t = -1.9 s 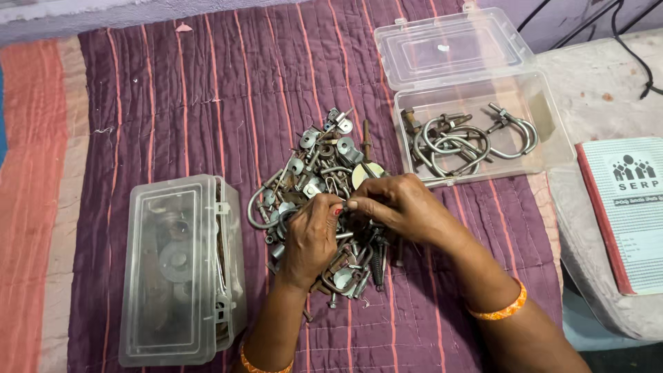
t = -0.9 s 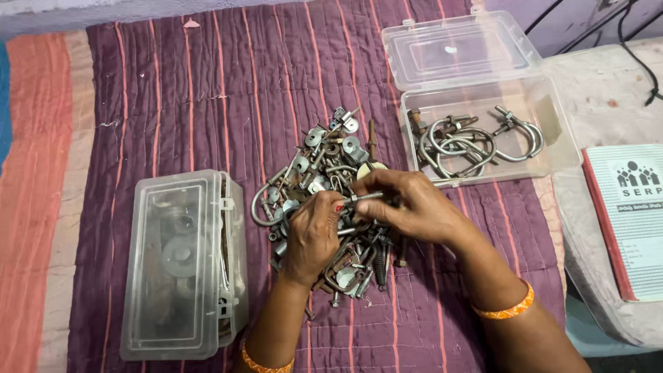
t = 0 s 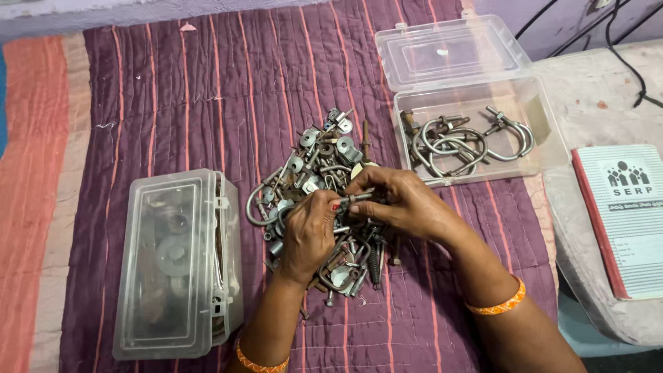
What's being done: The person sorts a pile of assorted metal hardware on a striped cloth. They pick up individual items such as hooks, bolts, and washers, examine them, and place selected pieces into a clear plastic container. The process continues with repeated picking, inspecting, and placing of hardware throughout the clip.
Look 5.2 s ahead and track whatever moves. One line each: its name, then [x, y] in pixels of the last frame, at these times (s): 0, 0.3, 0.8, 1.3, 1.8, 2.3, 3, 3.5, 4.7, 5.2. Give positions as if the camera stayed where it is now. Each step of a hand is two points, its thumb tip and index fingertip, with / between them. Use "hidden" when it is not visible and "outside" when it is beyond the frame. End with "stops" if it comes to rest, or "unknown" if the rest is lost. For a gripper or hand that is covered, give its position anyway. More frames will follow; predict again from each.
steel U-bolt with nuts: [350, 199] [345, 202] [352, 199] [352, 196] [354, 198] [428, 120] [473, 120] stops
steel U-bolt with nuts: [257, 206] [257, 206] [257, 206] [257, 206] [257, 206] hidden hidden [298, 178] [344, 199] [334, 193]
left hand: [332, 199]/[333, 198] [332, 200]/[332, 197] [333, 199]/[333, 198] [333, 198]/[334, 197] [332, 198]/[332, 199] [273, 178]/[270, 169] [265, 196]/[267, 175] [298, 183]/[305, 164] [330, 190]/[325, 201] [317, 184]/[313, 195]
right hand: [355, 206]/[351, 193] [356, 204]/[356, 195] [354, 205]/[350, 193] [357, 206]/[352, 188] [360, 206]/[356, 192] [466, 124]/[455, 117] [476, 132]/[477, 123] [405, 151]/[398, 141] [362, 195]/[354, 216] [381, 176]/[364, 182]

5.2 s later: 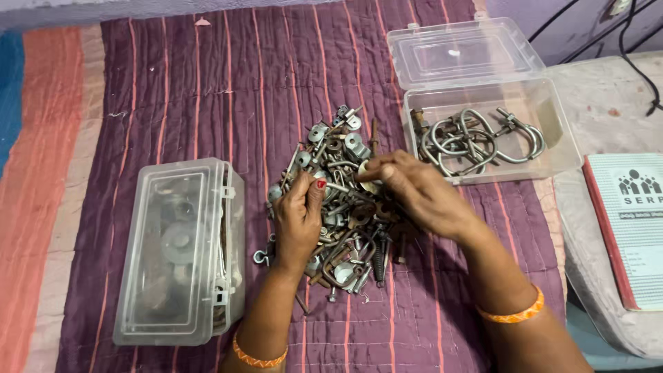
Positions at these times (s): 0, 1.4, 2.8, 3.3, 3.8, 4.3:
steel U-bolt with nuts: [337, 188] [341, 188] [474, 117] stops
left hand: [321, 179]/[316, 190] [315, 180]/[317, 194] [287, 175]/[284, 171] [298, 178]/[298, 175] [303, 174]/[303, 174] [328, 181]/[327, 179]
right hand: [383, 172]/[366, 179] [369, 200]/[366, 184] [525, 128]/[524, 118] [369, 173]/[355, 148] [355, 179]/[338, 158] [367, 178]/[366, 167]

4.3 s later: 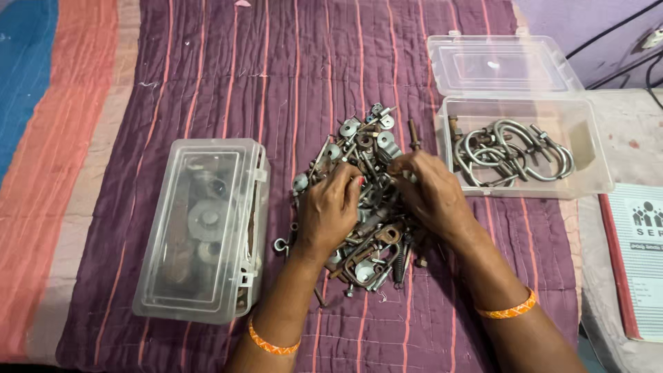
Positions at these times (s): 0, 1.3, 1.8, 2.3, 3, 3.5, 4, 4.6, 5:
steel U-bolt with nuts: hidden [386, 198] [377, 165] [380, 174] [375, 183] stops
left hand: [356, 179]/[355, 177] [398, 212]/[389, 186] [355, 178]/[359, 175] [358, 179]/[353, 167] [354, 177]/[359, 189] [352, 176]/[357, 187] [351, 175]/[356, 188] stops
right hand: [397, 181]/[398, 169] [396, 198]/[391, 173] [399, 176]/[383, 177] [405, 187]/[385, 181] [405, 175]/[385, 193] [393, 191]/[385, 183] [393, 192]/[385, 178] [399, 195]/[391, 179] [396, 193]/[395, 175]

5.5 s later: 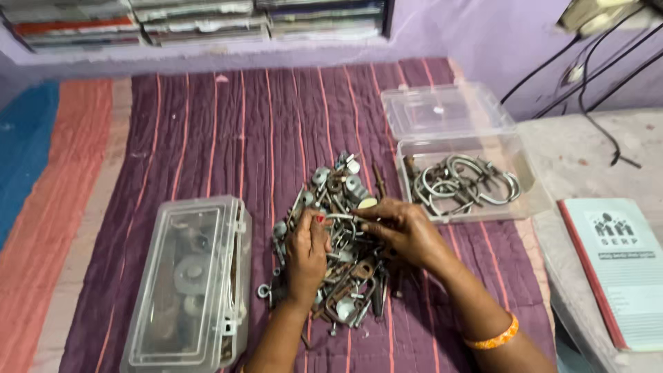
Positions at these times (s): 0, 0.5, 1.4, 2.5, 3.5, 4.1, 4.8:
right hand: [365, 227]/[359, 211] [369, 214]/[369, 207] [370, 212]/[376, 202] [368, 213]/[368, 209] [371, 214]/[359, 195] [368, 210]/[377, 200] [369, 210]/[357, 198]

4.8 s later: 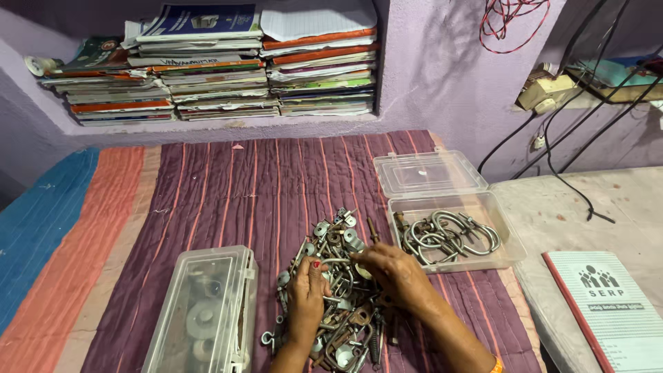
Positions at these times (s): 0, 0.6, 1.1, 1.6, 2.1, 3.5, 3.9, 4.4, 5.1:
steel U-bolt with nuts: [335, 262] [335, 259] [336, 259] [337, 258] [337, 258] [446, 207] [443, 221] stops
left hand: [317, 262]/[326, 270] [316, 261]/[326, 268] [317, 260]/[325, 265] [315, 259]/[326, 265] [316, 259]/[326, 267] [315, 263]/[320, 258] [304, 261]/[301, 257] [317, 267]/[310, 262] [330, 271]/[325, 258]
right hand: [362, 263]/[351, 252] [365, 263]/[363, 253] [362, 262]/[361, 253] [364, 259]/[370, 251] [358, 272]/[357, 243] [471, 216]/[473, 215] [436, 226]/[435, 215] [362, 279]/[360, 268] [353, 320]/[345, 287]

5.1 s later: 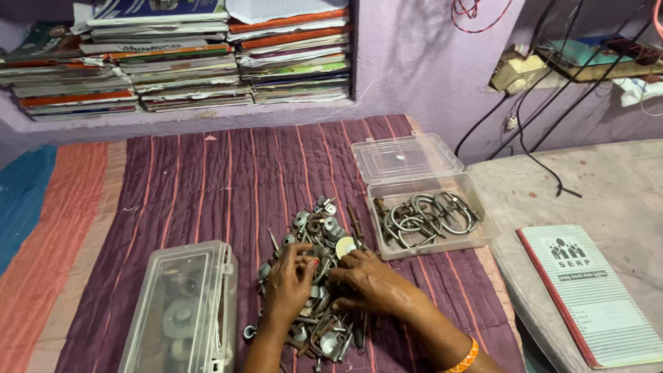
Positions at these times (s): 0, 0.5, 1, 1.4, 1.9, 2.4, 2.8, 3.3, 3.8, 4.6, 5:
dull steel U-bolt with rusty ends: hidden hidden hidden hidden hidden hidden [329, 243] [340, 230] [332, 261] [329, 269] [327, 266]
left hand: [313, 262]/[307, 249] [289, 249]/[283, 243] [298, 253]/[294, 245] [283, 250]/[280, 243] [284, 252]/[285, 245] [289, 254]/[291, 255] [310, 261]/[314, 247] [321, 264]/[324, 255] [320, 269]/[327, 265] [327, 277]/[321, 265] [312, 269]/[325, 279]
right hand: [337, 309]/[328, 276] [330, 306]/[323, 277] [326, 303]/[315, 283] [343, 267]/[329, 255] [349, 265]/[340, 255] [331, 270]/[328, 264] [348, 241]/[347, 238] [363, 232]/[356, 231] [348, 250]/[338, 255] [347, 250]/[344, 253] [340, 254]/[337, 255]

